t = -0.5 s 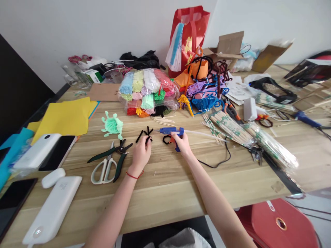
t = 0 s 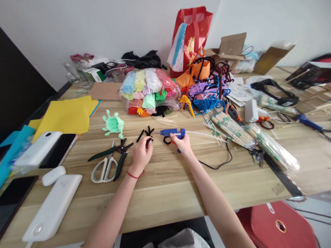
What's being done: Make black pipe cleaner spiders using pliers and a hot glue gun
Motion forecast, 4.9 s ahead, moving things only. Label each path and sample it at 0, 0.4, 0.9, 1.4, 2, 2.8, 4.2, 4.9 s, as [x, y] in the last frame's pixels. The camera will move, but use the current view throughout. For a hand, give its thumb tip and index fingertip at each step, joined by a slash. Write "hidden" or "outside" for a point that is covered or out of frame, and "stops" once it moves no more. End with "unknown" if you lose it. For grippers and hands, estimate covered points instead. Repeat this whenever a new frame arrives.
blue hot glue gun: [174, 133] [166, 135] [159, 139] [160, 139] [160, 139] [166, 135] [171, 135] [170, 137]
short black pipe cleaner piece: [148, 141] [151, 145] [144, 143] [147, 142] [146, 143] [144, 139] stops
left hand: [150, 142]/[152, 139] [154, 144]/[156, 139] [152, 140]/[151, 140] [151, 141]/[151, 141] [152, 141]/[152, 141] [147, 140]/[147, 137] [145, 136]/[148, 141] [148, 136]/[152, 137]
right hand: [170, 134]/[174, 139] [166, 135]/[167, 137] [159, 141]/[161, 141] [159, 142]/[163, 142] [160, 141]/[163, 142] [167, 136]/[170, 138] [168, 137]/[165, 129] [167, 138]/[164, 130]

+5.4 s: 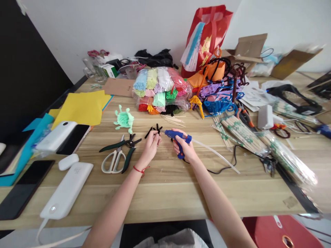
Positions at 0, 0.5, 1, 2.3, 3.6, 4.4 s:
blue hot glue gun: [179, 136] [179, 136] [179, 136] [180, 134] [193, 135] [193, 135]
short black pipe cleaner piece: [155, 134] [155, 135] [155, 135] [156, 133] [158, 133] [163, 136]
right hand: [177, 137]/[173, 129] [176, 137]/[173, 129] [176, 137]/[173, 129] [177, 135]/[174, 129] [174, 141]/[173, 137] [174, 139]/[174, 132]

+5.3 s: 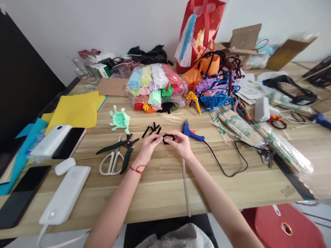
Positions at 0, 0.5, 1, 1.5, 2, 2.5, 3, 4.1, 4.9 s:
right hand: [165, 142]/[166, 133] [168, 138]/[168, 133] [172, 133]/[172, 130] [170, 136]/[169, 132] [169, 136]/[169, 133] [168, 137]/[167, 133] [167, 137]/[167, 133] [166, 138]/[166, 135] [166, 140]/[164, 137]

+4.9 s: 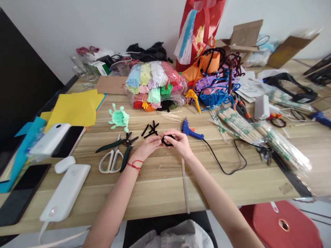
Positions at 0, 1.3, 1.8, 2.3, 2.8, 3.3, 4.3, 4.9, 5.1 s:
blue hot glue gun: [189, 131] [189, 131] [189, 131] [186, 131] [186, 121] [183, 124] [175, 131] stops
black pipe cleaner ring: [168, 141] [168, 134] [166, 140] [158, 128] [156, 127] [152, 127] [149, 126] stops
short black pipe cleaner piece: [162, 140] [157, 137] [158, 146] [154, 138] stops
left hand: [162, 141]/[165, 140] [148, 132]/[162, 135] [160, 140]/[162, 143] [154, 132]/[154, 131] [153, 131]/[153, 131] [151, 131]/[151, 130] [148, 129]/[149, 130] stops
right hand: [165, 138]/[163, 135] [171, 131]/[168, 130] [166, 134]/[166, 132] [186, 138]/[186, 124] [183, 128]/[189, 117] [183, 126]/[183, 121] [175, 132]/[180, 128] stops

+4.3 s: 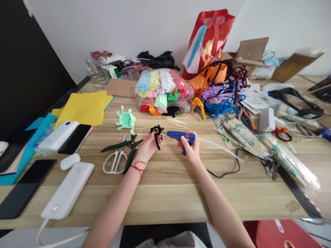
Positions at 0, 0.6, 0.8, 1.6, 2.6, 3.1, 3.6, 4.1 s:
black pipe cleaner ring: [156, 130] [156, 130] [156, 130] [156, 130] [156, 130] [152, 128] [148, 127] [149, 128]
short black pipe cleaner piece: [157, 143] [158, 142] [158, 143] [157, 143] [157, 142] [153, 140] [148, 139] [149, 141]
left hand: [154, 132]/[155, 133] [155, 132]/[155, 134] [154, 132]/[155, 133] [155, 132]/[155, 133] [154, 132]/[155, 133] [147, 131]/[149, 131] [143, 128]/[145, 130] [144, 130]/[147, 132]
right hand: [182, 137]/[186, 134] [182, 138]/[186, 134] [182, 138]/[186, 134] [181, 138]/[186, 134] [179, 139]/[185, 136] [178, 141]/[175, 132] [186, 144]/[179, 135] [164, 138]/[163, 139]

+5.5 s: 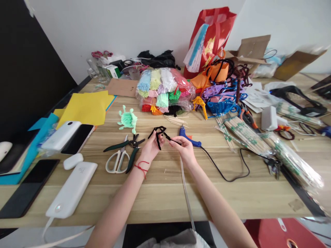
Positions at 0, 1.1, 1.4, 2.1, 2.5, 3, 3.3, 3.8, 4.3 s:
black pipe cleaner ring: [160, 130] [163, 130] [165, 131] [166, 133] [167, 132] [167, 133] [167, 133] [167, 132] hidden
short black pipe cleaner piece: [158, 143] [162, 142] [163, 143] [165, 144] [166, 145] [166, 145] [166, 145] [166, 144] hidden
short black pipe cleaner piece: [168, 137] [171, 141] [173, 138] [173, 140] [173, 140] [173, 140] [174, 140] [174, 141] hidden
left hand: [155, 132]/[157, 132] [159, 133]/[161, 133] [160, 134]/[162, 134] [162, 135]/[164, 135] stops
right hand: [170, 142]/[172, 139] [170, 142]/[173, 142] [175, 143]/[174, 141] [174, 144]/[172, 140] [174, 144]/[172, 140] [174, 144]/[171, 139] [174, 143]/[171, 139] [173, 144]/[171, 139] [177, 141]/[173, 137]

